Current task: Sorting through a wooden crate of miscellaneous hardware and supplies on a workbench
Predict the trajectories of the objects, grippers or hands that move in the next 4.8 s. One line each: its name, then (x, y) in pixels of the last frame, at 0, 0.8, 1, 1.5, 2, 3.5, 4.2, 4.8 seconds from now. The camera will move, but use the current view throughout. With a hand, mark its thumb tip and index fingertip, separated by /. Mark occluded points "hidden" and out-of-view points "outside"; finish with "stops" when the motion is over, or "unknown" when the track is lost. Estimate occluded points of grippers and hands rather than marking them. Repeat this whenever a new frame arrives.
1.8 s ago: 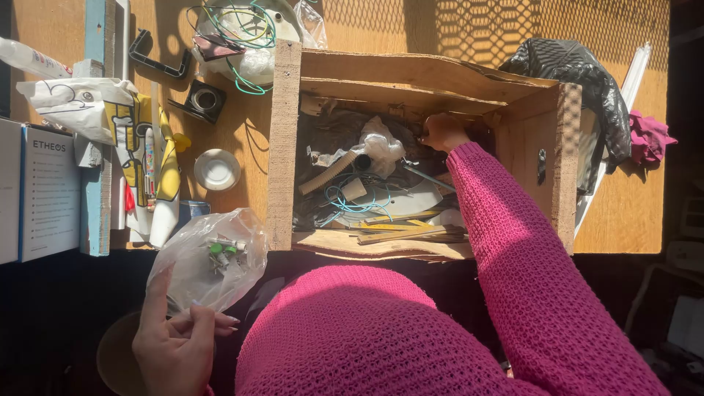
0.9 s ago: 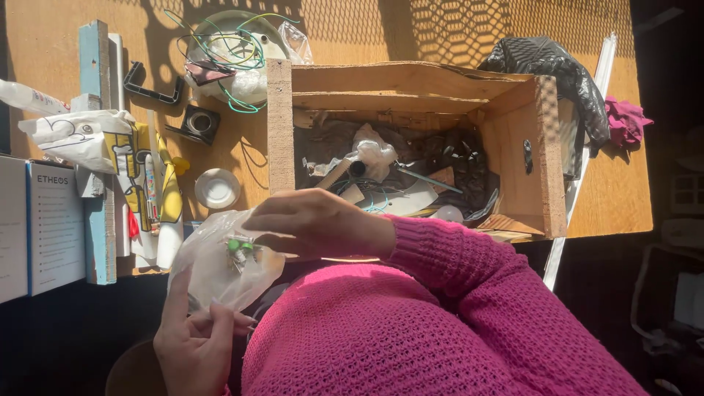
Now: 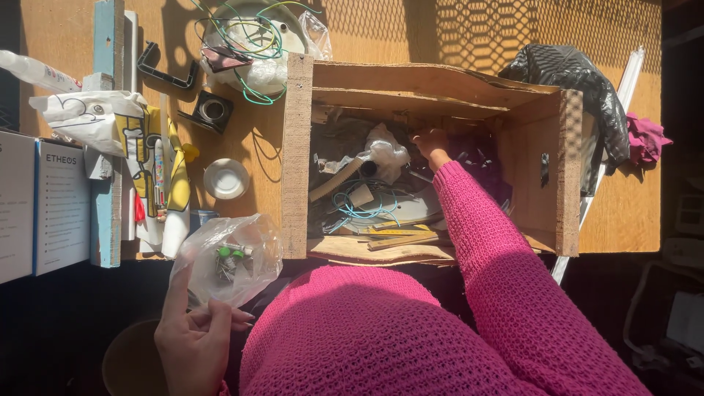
clear plastic bag of small hardware: (229, 260) (226, 259) (226, 262) (219, 270) (220, 270) (216, 269) (231, 255) (234, 261)
left hand: (220, 303)/(190, 254) (218, 301)/(189, 256) (218, 305)/(191, 259) (213, 312)/(180, 271) (213, 313)/(184, 270) (209, 312)/(181, 270) (218, 300)/(196, 249) (226, 305)/(199, 260)
right hand: (410, 139)/(413, 138) (419, 136)/(421, 125) (420, 135)/(426, 125) (435, 129)/(434, 131) (435, 133)/(438, 125) (420, 125)/(429, 120) (301, 195)/(299, 186) (409, 117)/(414, 116)

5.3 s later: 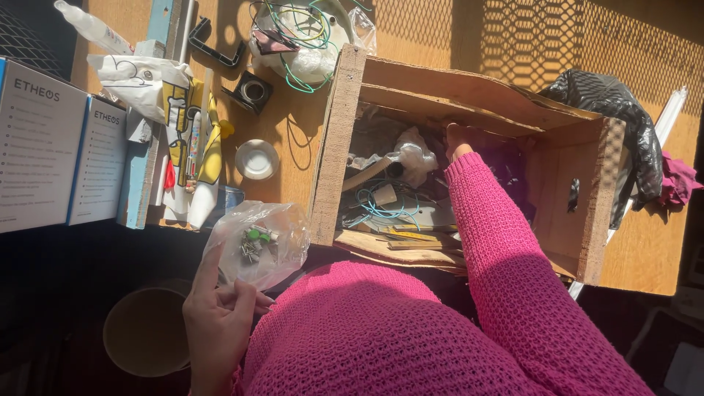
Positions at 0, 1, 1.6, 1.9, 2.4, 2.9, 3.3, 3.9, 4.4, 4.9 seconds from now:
clear plastic bag of small hardware: (256, 244) (254, 249) (255, 254) (249, 254) (253, 246) (253, 241) (276, 229) (275, 227) (279, 229) (285, 227)
black plastic liner sheet: (438, 178) (438, 178) (438, 178) (438, 178) (438, 178) (438, 178) (438, 178) (438, 178) (438, 178) (530, 169)
left hand: (246, 283)/(225, 240) (242, 286)/(226, 239) (244, 294)/(224, 251) (238, 293)/(220, 251) (242, 287)/(222, 245) (242, 280)/(220, 235) (259, 265)/(241, 216) (257, 262)/(245, 211) (266, 271)/(253, 224) (273, 268)/(261, 219)
right hand: (447, 124)/(456, 125) (455, 118)/(460, 117) (435, 125)/(440, 130) (439, 123)/(447, 125) (438, 127)/(444, 126) (452, 109)/(458, 118) (383, 219)/(381, 199) (448, 162)/(445, 155) (473, 154)/(475, 144) (478, 193)/(471, 187)

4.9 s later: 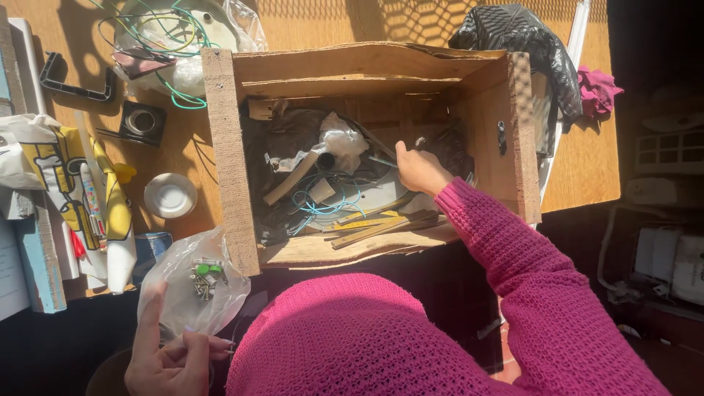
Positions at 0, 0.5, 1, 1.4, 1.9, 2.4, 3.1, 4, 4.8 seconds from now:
clear plastic bag of small hardware: (195, 283) (194, 280) (186, 285) (182, 280) (183, 272) (178, 283) (178, 288) (172, 294) (171, 290)
black plastic liner sheet: (431, 148) (424, 158) (391, 170) (394, 183) (393, 173) (383, 136) (380, 142) (382, 131) (367, 146)
left hand: (192, 333)/(162, 285) (194, 330)/(166, 273) (185, 336)/(153, 285) (181, 333)/(151, 283) (183, 323)/(154, 268) (182, 334)/(144, 288) (179, 337)/(142, 295) (171, 343)/(135, 300) (172, 339)/(137, 299)
right hand: (412, 167)/(405, 162) (432, 180)/(421, 161) (450, 205)/(447, 202) (442, 220)/(443, 228) (442, 199)/(453, 210) (455, 91)/(470, 97) (307, 128)/(303, 117) (296, 147)/(297, 138) (327, 198)/(335, 190)

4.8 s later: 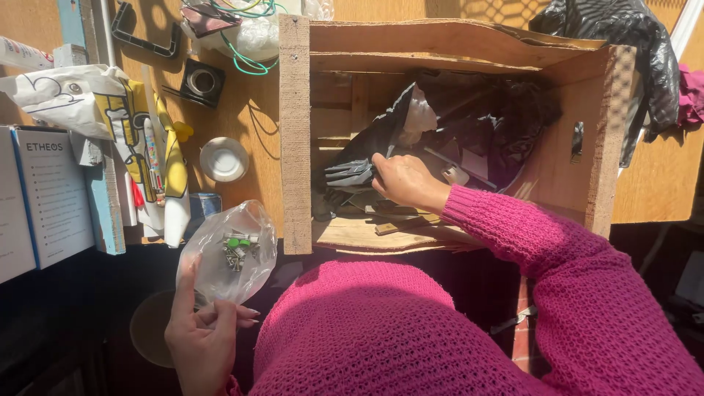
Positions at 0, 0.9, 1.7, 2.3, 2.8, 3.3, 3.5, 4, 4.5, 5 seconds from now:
clear plastic bag of small hardware: (227, 253) (215, 265) (229, 246) (234, 249) (233, 248) (227, 245) (226, 244) (211, 248) (204, 258) (194, 271)
black plastic liner sheet: (440, 132) (438, 116) (448, 115) stops
white LED light bulb: (467, 200) (467, 200) (467, 200) (467, 200) (467, 200) (467, 200) (460, 179) (467, 184) (483, 177) (475, 171)
translucent plastic visor lens: (433, 184) (433, 184) (433, 184) (390, 195) (404, 109) (402, 103) stops
left hand: (226, 299)/(196, 257) (212, 310)/(187, 266) (221, 292)/(196, 247) (230, 295)/(206, 249) (229, 293)/(204, 250) (222, 291)/(196, 247) (221, 290)/(197, 244) (206, 292)/(180, 247) (203, 302)/(169, 258) (194, 315)/(160, 270)
right hand: (377, 177)/(386, 170) (329, 116)/(330, 103) (462, 145)/(457, 135) (433, 202)/(435, 193) (465, 125)/(469, 117) (472, 215)/(467, 186) (465, 207)/(466, 146) (451, 206)/(521, 121) (507, 183)/(499, 119) (505, 150)/(470, 131)

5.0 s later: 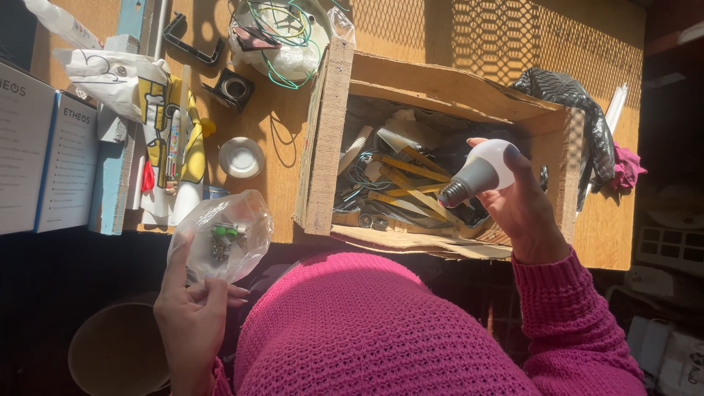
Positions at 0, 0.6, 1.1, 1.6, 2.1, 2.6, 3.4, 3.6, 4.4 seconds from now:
clear plastic bag of small hardware: (221, 238) (213, 242) (174, 261) (122, 272) (179, 193) (222, 225) (225, 235) stops
white LED light bulb: (482, 171) (427, 155) (204, 112) (130, 133) (138, 126) stops
left hand: (214, 280)/(189, 233) (209, 284)/(178, 237) (175, 300)/(142, 260) (119, 321)/(76, 276) (159, 244)/(140, 188) (207, 265)/(187, 223) (216, 281)/(192, 239) (219, 277)/(194, 236) (221, 273)/(197, 233)
right hand: (510, 149)/(476, 144) (427, 172)/(446, 105) (179, 122)/(193, 71) (129, 126)/(141, 77) (421, 186)/(422, 183) (398, 220)/(397, 215) (374, 217)/(365, 222) (385, 212)/(372, 213) (411, 215)/(415, 222)

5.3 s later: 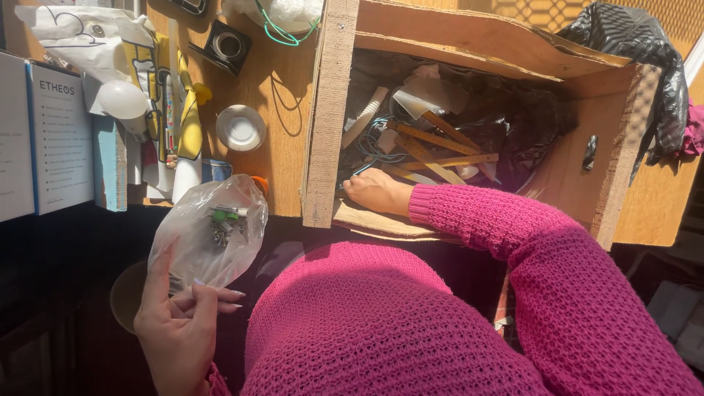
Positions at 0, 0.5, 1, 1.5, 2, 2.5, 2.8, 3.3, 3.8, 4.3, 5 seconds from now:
clear plastic bag of small hardware: (209, 231) (208, 231) (216, 227) (210, 234) (215, 238) (248, 224) (262, 223) (251, 230) (249, 245) (254, 249) (206, 285)
black plastic liner sheet: (479, 119) (465, 124) (466, 123) (465, 118) (484, 125) (484, 125) (484, 125) (484, 125) (484, 125) (489, 127) (463, 129)
small metal ring fitting: hidden hidden hidden (362, 118) (396, 95) hidden hidden hidden hidden hidden hidden
left hand: (203, 281)/(178, 237) (203, 280)/(176, 235) (209, 277)/(180, 229) (205, 284)/(175, 241) (208, 284)/(178, 240) (241, 273)/(217, 225) (250, 278)/(223, 220) (243, 281)/(215, 221) (244, 294)/(209, 249) (255, 297)/(218, 258) (214, 329)/(161, 298)
right hand: (358, 188)/(360, 194) (383, 178)/(371, 181) (361, 165)/(363, 161) (356, 131)/(369, 126) (383, 103)/(389, 112) (295, 247)/(288, 221) (299, 251)/(285, 223) (516, 182)/(514, 180) (511, 199)/(501, 190) (457, 205)/(475, 202) (487, 172)/(492, 154)

